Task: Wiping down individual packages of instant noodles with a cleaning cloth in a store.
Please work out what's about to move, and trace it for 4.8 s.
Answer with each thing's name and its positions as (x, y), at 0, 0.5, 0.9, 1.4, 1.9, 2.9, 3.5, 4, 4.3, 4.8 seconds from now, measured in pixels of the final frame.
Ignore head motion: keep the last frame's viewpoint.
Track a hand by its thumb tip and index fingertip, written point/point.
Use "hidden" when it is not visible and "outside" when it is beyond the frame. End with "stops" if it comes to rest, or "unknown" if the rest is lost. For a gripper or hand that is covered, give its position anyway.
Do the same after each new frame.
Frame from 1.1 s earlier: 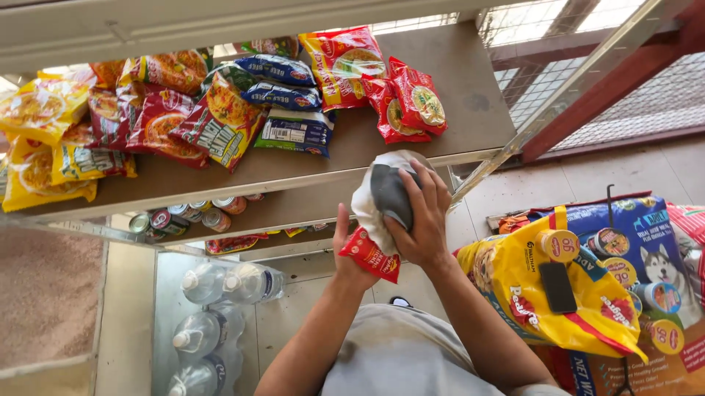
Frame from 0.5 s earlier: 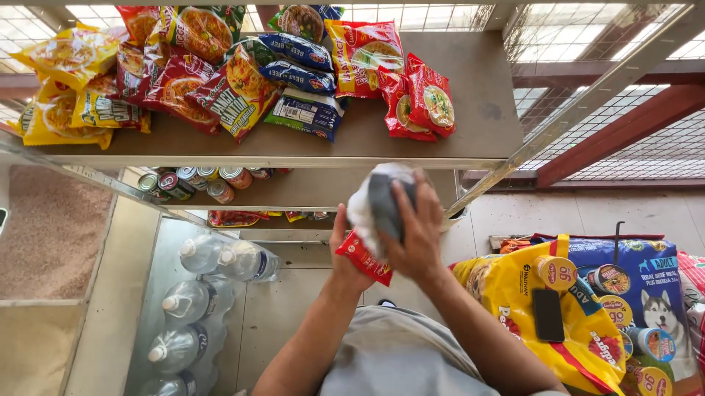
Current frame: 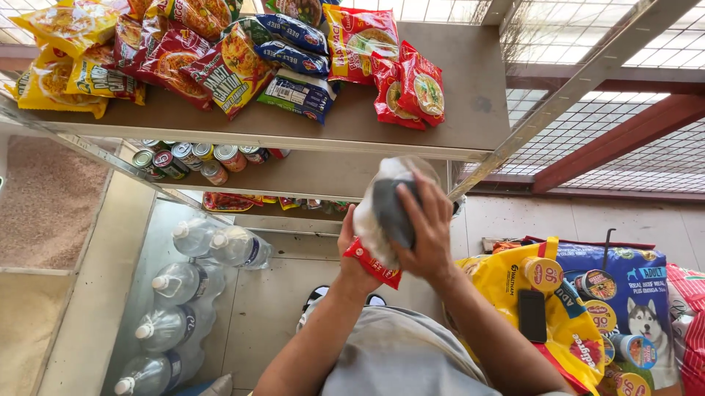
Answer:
red instant noodle packet: (371, 260) (385, 269) (390, 267) (382, 264) (358, 247) (296, 219) (304, 240) (326, 220) (338, 240) (370, 217)
round grey and white cleaning cloth: (390, 212) (408, 224) (417, 223) (407, 221) (382, 202) (309, 216) (338, 211) (335, 220) (365, 246) (418, 251)
left hand: (344, 206)/(394, 201) (362, 223)/(409, 217) (355, 220)/(409, 212) (347, 215)/(400, 208) (336, 191)/(384, 193) (300, 183)/(341, 197) (298, 180)/(345, 208) (310, 199)/(343, 206) (337, 239)/(357, 199) (381, 220)/(369, 178)
right hand: (386, 233)/(395, 188) (403, 251)/(410, 203) (412, 250)/(420, 202) (395, 251)/(410, 199) (369, 227)/(389, 183) (289, 235)/(321, 196) (317, 226)/(349, 194) (327, 236)/(353, 202) (365, 237)/(386, 209) (427, 236)/(435, 210)

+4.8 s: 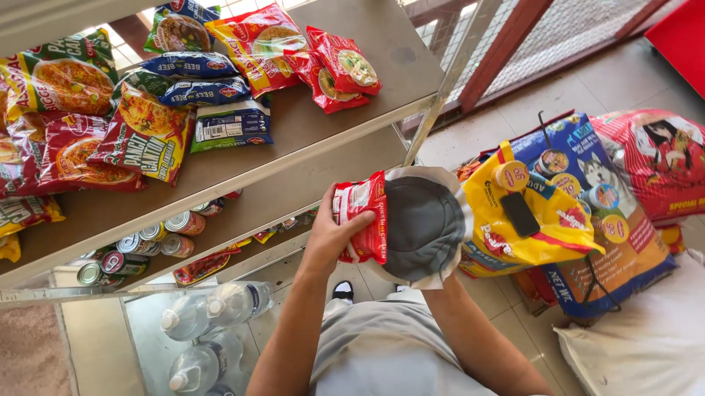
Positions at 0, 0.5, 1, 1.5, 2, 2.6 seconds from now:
red instant noodle packet: (361, 219) (347, 216) (329, 220) (310, 223) (290, 227) (275, 251)
round grey and white cleaning cloth: (423, 225) (435, 183) (345, 217) (323, 208) (291, 204) (263, 211)
left hand: (377, 217)/(337, 184) (331, 214)/(333, 205) (304, 210)/(344, 190) (289, 206)/(335, 190) (269, 210)/(300, 204) (259, 212)/(288, 193)
right hand: (425, 209)/(416, 182) (425, 190)/(409, 173) (346, 247)/(326, 207) (323, 227)/(303, 196) (298, 212)/(281, 182) (265, 220)/(256, 190)

